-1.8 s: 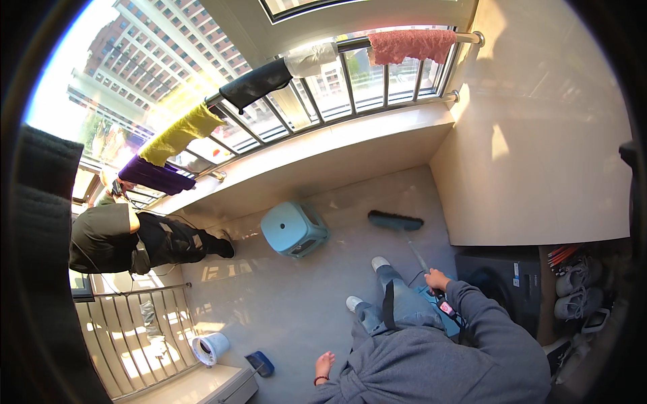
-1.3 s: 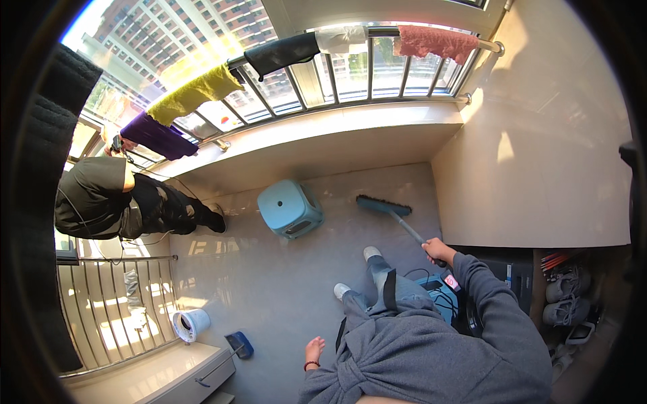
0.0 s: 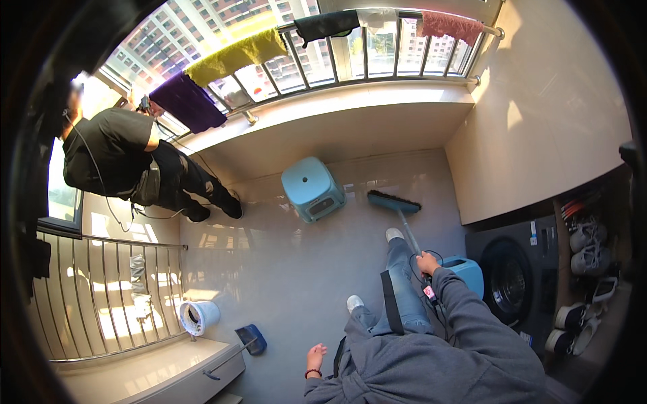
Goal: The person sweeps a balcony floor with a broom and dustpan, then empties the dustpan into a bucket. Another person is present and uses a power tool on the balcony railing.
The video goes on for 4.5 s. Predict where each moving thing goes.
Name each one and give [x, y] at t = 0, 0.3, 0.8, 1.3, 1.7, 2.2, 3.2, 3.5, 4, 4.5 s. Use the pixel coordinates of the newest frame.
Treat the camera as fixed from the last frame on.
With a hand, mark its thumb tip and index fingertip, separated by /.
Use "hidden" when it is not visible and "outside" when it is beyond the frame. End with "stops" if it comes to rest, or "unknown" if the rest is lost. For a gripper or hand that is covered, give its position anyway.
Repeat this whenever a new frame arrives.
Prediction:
teal broom: [404, 222] [389, 271] [393, 249] [379, 229] [366, 262] [324, 329] [321, 294] [298, 322] [265, 359] [225, 331]
left hand: [319, 345]/[322, 344] [307, 369]/[311, 368] [312, 364]/[316, 362] [311, 377]/[315, 376] [284, 368]/[289, 367] [263, 380]/[268, 379] [254, 395]/[259, 394] [241, 391]/[245, 390] [234, 396]/[238, 395] [239, 402]/[243, 401]
right hand: [419, 256]/[421, 254] [409, 301]/[411, 303] [409, 261]/[411, 267] [394, 261]/[394, 260] [385, 301]/[387, 294] [343, 348]/[344, 350] [324, 323]/[329, 322] [305, 357]/[312, 350] [281, 372]/[283, 374] [243, 353]/[249, 351]

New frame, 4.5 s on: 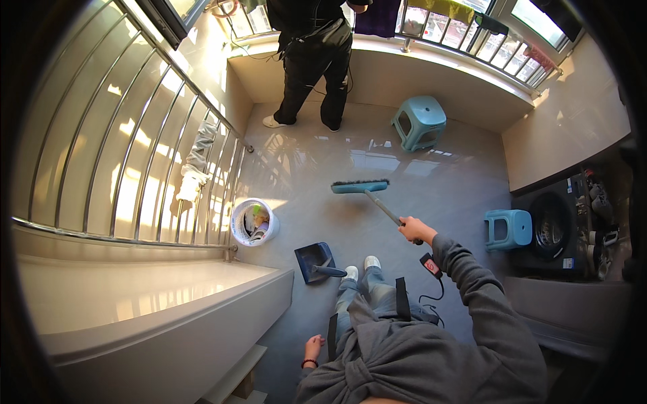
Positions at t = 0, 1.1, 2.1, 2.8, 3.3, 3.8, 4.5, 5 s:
teal broom: [376, 201] [402, 242] [409, 282] [395, 283] [412, 287] [417, 290] [418, 268] [397, 248]
blue long-handled dustpan: [315, 263] [315, 263] [315, 263] [315, 263] [315, 263] [315, 257] [344, 252] [353, 250]
left hand: [318, 335]/[321, 334] [329, 326]/[331, 327] [300, 316]/[301, 318] [303, 309]/[305, 309] [329, 266]/[325, 275] [326, 259]/[330, 263] [330, 279]/[333, 270] [336, 275]/[342, 267]
right hand: [399, 228]/[402, 228] [440, 267]/[440, 257] [425, 335]/[431, 328] [407, 323]/[410, 317] [427, 327]/[427, 322] [428, 329]/[427, 327] [421, 304]/[426, 301] [392, 293]/[404, 282]

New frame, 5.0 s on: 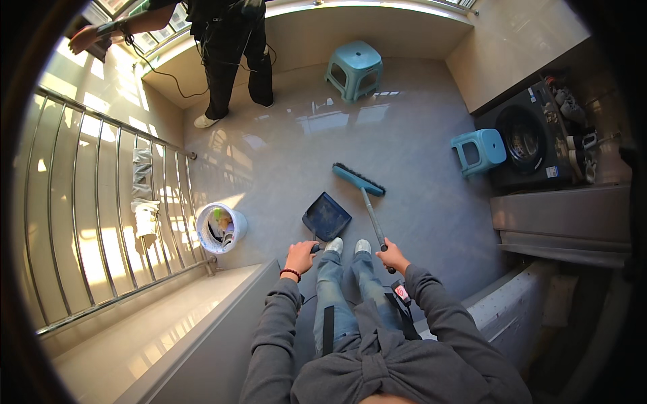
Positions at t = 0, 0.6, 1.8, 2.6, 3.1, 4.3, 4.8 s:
teal broom: [368, 204] [350, 221] [327, 223] [320, 242] [346, 203] [326, 150] [255, 146]
blue long-handled dustpan: [327, 218] [323, 222] [302, 241] [298, 244] [288, 255] [279, 245] [270, 237]
left hand: [313, 254]/[317, 244] [309, 260]/[312, 249] [288, 288]/[288, 275] [296, 293]/[294, 280] [293, 296]/[288, 287] [307, 280]/[312, 280] [278, 260]/[286, 268]
right hand: [379, 252]/[387, 237] [400, 274]/[401, 255] [378, 271]/[377, 251] [378, 277]/[376, 259] [390, 255]/[394, 233] [370, 161]/[373, 161] [291, 145]/[296, 145]

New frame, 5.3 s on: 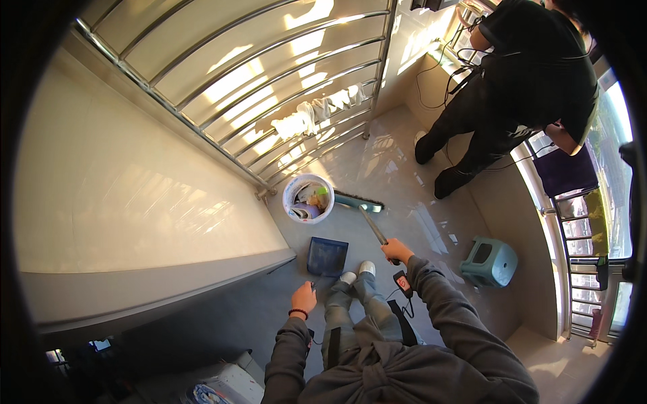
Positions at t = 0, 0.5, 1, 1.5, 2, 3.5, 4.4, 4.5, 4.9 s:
teal broom: [368, 219] [367, 258] [373, 244] [358, 273] [366, 244] [347, 276] [423, 277] [423, 278] [414, 285]
blue long-handled dustpan: [327, 259] [325, 256] [325, 253] [322, 256] [317, 264] [310, 270] [322, 288] [323, 290] [334, 309]
left hand: [315, 290]/[311, 286] [325, 289]/[322, 282] [323, 291]/[321, 286] [322, 291]/[321, 286] [314, 302]/[313, 295] [310, 304]/[307, 298] [307, 331]/[301, 327] [308, 335]/[303, 331] [321, 348]/[317, 345]
right hand: [382, 247]/[385, 251] [399, 285]/[402, 288] [401, 283]/[405, 283] [394, 294]/[394, 296] [392, 284]/[396, 281] [382, 288]/[381, 289] [432, 304]/[433, 306] [434, 306]/[434, 308] [425, 315]/[426, 315]

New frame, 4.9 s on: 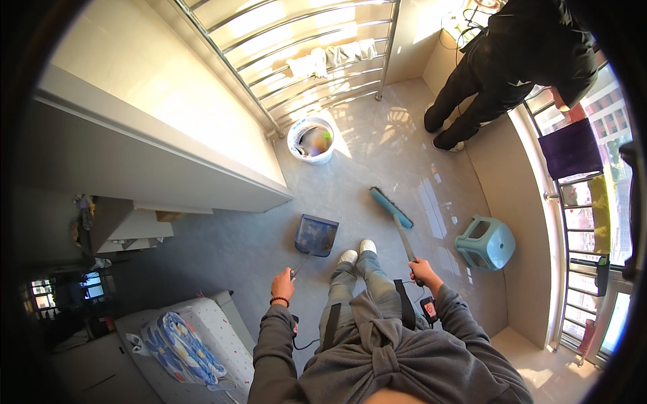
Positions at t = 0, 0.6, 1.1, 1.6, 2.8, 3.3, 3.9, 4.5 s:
teal broom: [400, 228] [356, 244] [358, 235] [358, 234] [363, 235] [350, 261] [439, 257] [437, 263]
blue long-handled dustpan: [315, 237] [316, 243] [313, 243] [309, 251] [311, 252] [314, 255] [326, 255] [329, 165]
left hand: [294, 278]/[290, 274] [300, 284]/[297, 279] [301, 294]/[301, 288] [294, 295]/[296, 289] [302, 295]/[300, 291] [317, 301]/[309, 295] [332, 294]/[333, 297] [313, 274]/[308, 280]
right hand: [409, 263]/[410, 265] [376, 281]/[381, 280] [392, 274]/[392, 271] [374, 275]/[378, 276] [378, 276]/[382, 276] [387, 287]/[384, 284] [448, 290]/[446, 289] [423, 291]/[420, 294]

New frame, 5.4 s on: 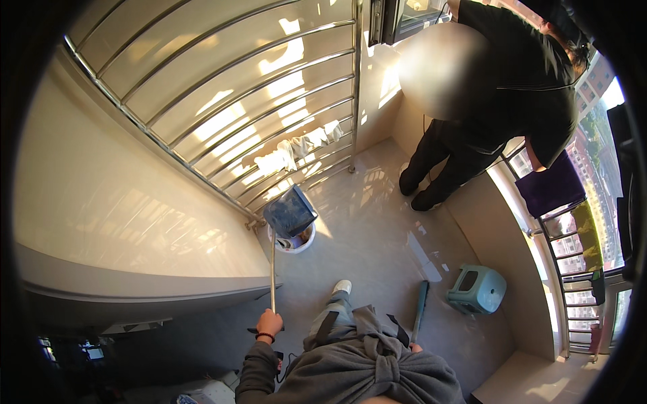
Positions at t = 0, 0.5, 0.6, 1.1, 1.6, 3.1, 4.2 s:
teal broom: [420, 313] [410, 304] stops
left hand: [277, 314]/[272, 316] [287, 315]/[285, 317] [290, 307]/[291, 311] [293, 289]/[303, 295] [291, 299]/[295, 308] [276, 310]/[272, 315] [280, 310]/[275, 313]
right hand: [406, 345]/[406, 347] [419, 336]/[417, 341] [422, 335]/[420, 340] [427, 335]/[424, 339] [420, 335]/[417, 338] [423, 340]/[423, 345] [415, 336]/[412, 338]

